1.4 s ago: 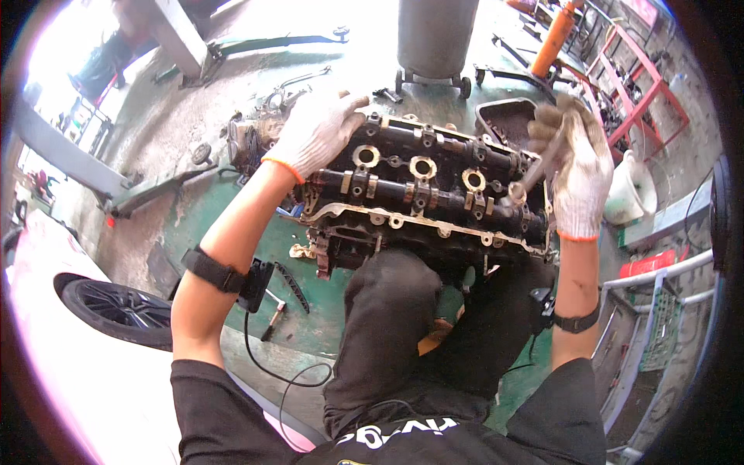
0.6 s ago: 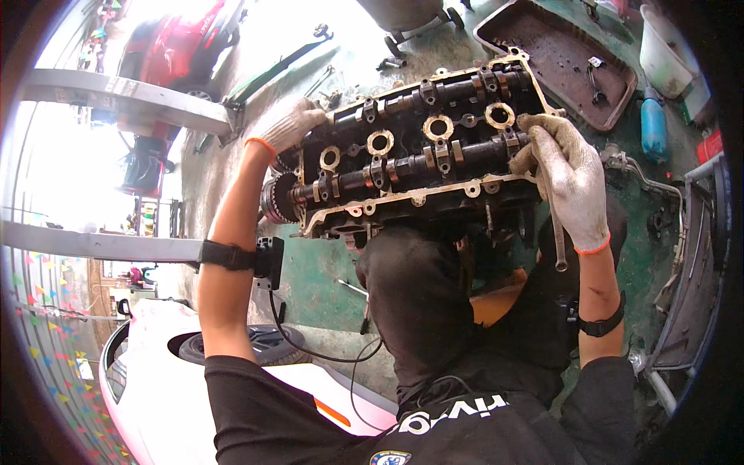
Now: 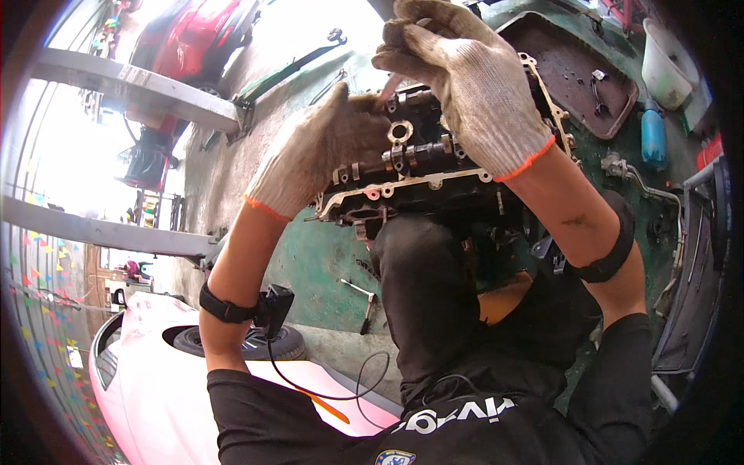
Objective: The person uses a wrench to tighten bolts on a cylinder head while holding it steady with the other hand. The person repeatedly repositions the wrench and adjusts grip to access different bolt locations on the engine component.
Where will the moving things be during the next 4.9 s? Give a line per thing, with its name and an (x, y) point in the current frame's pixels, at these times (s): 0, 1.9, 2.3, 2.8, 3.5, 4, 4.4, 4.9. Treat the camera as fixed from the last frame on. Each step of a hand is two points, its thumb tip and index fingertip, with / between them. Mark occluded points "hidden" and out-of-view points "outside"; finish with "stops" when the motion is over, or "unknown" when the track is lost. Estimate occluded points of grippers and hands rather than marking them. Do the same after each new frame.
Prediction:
metal combination wrench: (394, 80) (381, 84) (387, 80) (351, 75) (419, 71) (519, 80) (544, 92) (542, 105)
left hand: (340, 80)/(381, 108) (348, 98)/(346, 104) (350, 102)/(344, 103) (354, 103)/(347, 108) (330, 167)/(325, 151) (343, 106)/(339, 104) (342, 105)/(328, 111) (338, 104)/(331, 108)
right hand: (415, 24)/(405, 13) (390, 80)/(398, 75) (392, 62)/(401, 66) (335, 68)/(343, 69) (338, 116)/(326, 113) (541, 77)/(537, 50) (579, 91)/(573, 70) (574, 95)/(560, 79)

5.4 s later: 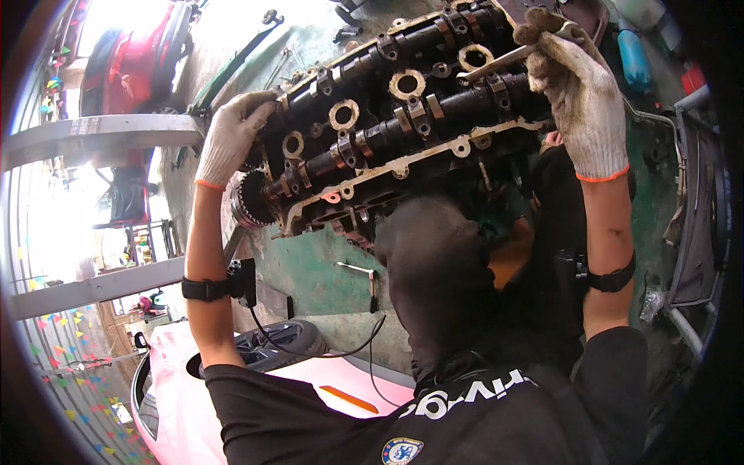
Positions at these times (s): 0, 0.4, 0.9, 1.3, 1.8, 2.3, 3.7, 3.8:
left hand: (269, 105)/(272, 95) (267, 105)/(269, 98) (282, 101)/(265, 113) (283, 106)/(277, 108) (282, 109)/(278, 110) (281, 108)/(278, 104) (282, 99)/(277, 112) (283, 98)/(279, 112)
right hand: (557, 36)/(533, 13) (553, 32)/(527, 9) (542, 40)/(528, 21) (538, 45)/(526, 27) stops

